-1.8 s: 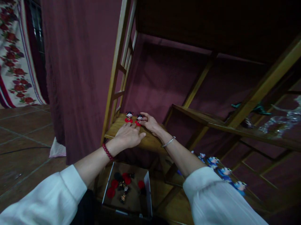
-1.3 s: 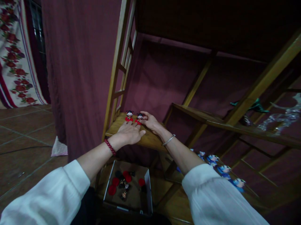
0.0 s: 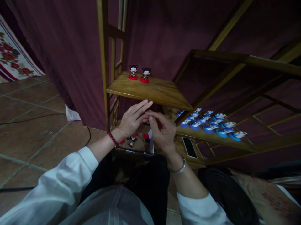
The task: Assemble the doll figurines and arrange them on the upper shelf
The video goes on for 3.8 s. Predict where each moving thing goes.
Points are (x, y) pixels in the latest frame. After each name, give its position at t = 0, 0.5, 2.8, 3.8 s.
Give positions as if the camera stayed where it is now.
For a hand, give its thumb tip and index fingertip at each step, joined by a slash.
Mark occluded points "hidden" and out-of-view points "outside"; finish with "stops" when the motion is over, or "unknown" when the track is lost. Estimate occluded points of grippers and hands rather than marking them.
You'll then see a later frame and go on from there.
left hand: (146, 118)/(152, 113) (133, 137)/(137, 133) (132, 142)/(131, 141) (131, 142)/(132, 139)
right hand: (151, 118)/(145, 114) (138, 130)/(135, 129) (132, 142)/(133, 143) (132, 144)/(131, 139)

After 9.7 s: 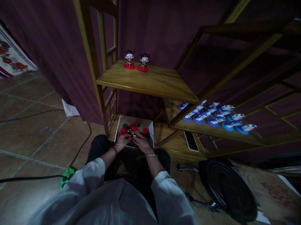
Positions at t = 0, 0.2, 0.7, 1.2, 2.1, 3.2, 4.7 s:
left hand: (131, 138)/(132, 137) (128, 138)/(130, 137) (127, 138)/(125, 135) (126, 138)/(124, 135) (126, 139)/(126, 135) (125, 134)/(127, 132) (130, 137)/(130, 134)

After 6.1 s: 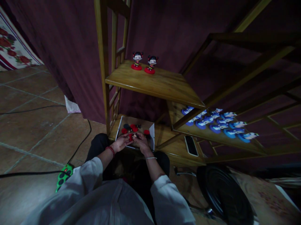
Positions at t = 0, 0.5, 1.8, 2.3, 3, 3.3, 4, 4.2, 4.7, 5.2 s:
black-haired doll figure: (135, 136) (135, 135) (144, 125) (146, 125) (146, 125) (146, 125) (145, 122) (144, 122) (144, 122) (147, 119)
round red doll base: (130, 137) (130, 136) (138, 127) (138, 126) (137, 125) (138, 125) (138, 125) (137, 125) (138, 125) (141, 124)
left hand: (130, 138)/(131, 134) (130, 137)/(130, 134) (137, 128)/(138, 123) (138, 128)/(139, 121) (138, 128)/(138, 121) (138, 129)/(139, 121) (137, 126)/(138, 120) (136, 126)/(138, 120) (136, 126)/(138, 121) (140, 125)/(141, 117)
right hand: (133, 137)/(135, 135) (133, 136)/(135, 133) (142, 128)/(143, 123) (143, 127)/(145, 121) (142, 127)/(145, 122) (141, 127)/(146, 122) (142, 126)/(144, 119) (142, 125)/(143, 119) (142, 125)/(143, 118) (146, 123)/(147, 115)

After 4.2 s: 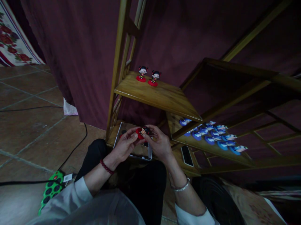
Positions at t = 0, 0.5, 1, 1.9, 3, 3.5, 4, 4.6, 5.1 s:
black-haired doll figure: (146, 131) (146, 131) (150, 129) (162, 121) (172, 93) (172, 87) (170, 84) (168, 83) (166, 83)
round red doll base: (140, 134) (140, 134) (145, 134) (157, 126) (167, 100) (167, 92) (166, 90) (164, 89) (162, 88)
left hand: (139, 135)/(140, 129) (139, 135)/(140, 129) (143, 134)/(144, 127) (157, 129)/(154, 119) (168, 103)/(164, 100) (175, 107)/(168, 92) (181, 102)/(167, 94) (178, 98)/(165, 94) (175, 95)/(167, 93)
right hand: (144, 134)/(145, 128) (144, 134)/(145, 127) (149, 132)/(149, 125) (157, 131)/(161, 113) (168, 102)/(170, 88) (166, 95)/(168, 82) (165, 91)/(167, 78) (162, 90)/(165, 77) (162, 90)/(163, 77)

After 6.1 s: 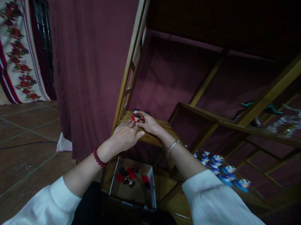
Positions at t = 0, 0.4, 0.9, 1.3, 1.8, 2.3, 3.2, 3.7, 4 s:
black-haired doll on red base: (146, 117) (146, 117) (146, 117) (146, 117) (146, 117) (146, 117) (157, 120) hidden hidden
black-haired doll figure: (138, 118) (140, 118) (146, 117) (156, 118) (156, 119) (158, 119) (166, 117) (151, 115) (147, 117)
round red doll base: (135, 122) (138, 123) (144, 122) (153, 123) (154, 123) (156, 123) (164, 121) (149, 120) (145, 120)
left hand: (144, 133)/(138, 126) (146, 132)/(141, 127) (150, 134)/(147, 128) (162, 135)/(154, 132) (161, 132)/(154, 129) (159, 129)/(152, 128) (171, 134)/(160, 131) (157, 133)/(154, 129) (154, 133)/(151, 130)
right hand: (136, 124)/(134, 113) (138, 125)/(137, 113) (144, 124)/(144, 111) (153, 124)/(154, 112) (154, 123)/(155, 112) (155, 123)/(157, 112) (163, 121)/(169, 107) (149, 120)/(154, 104) (146, 121)/(149, 106)

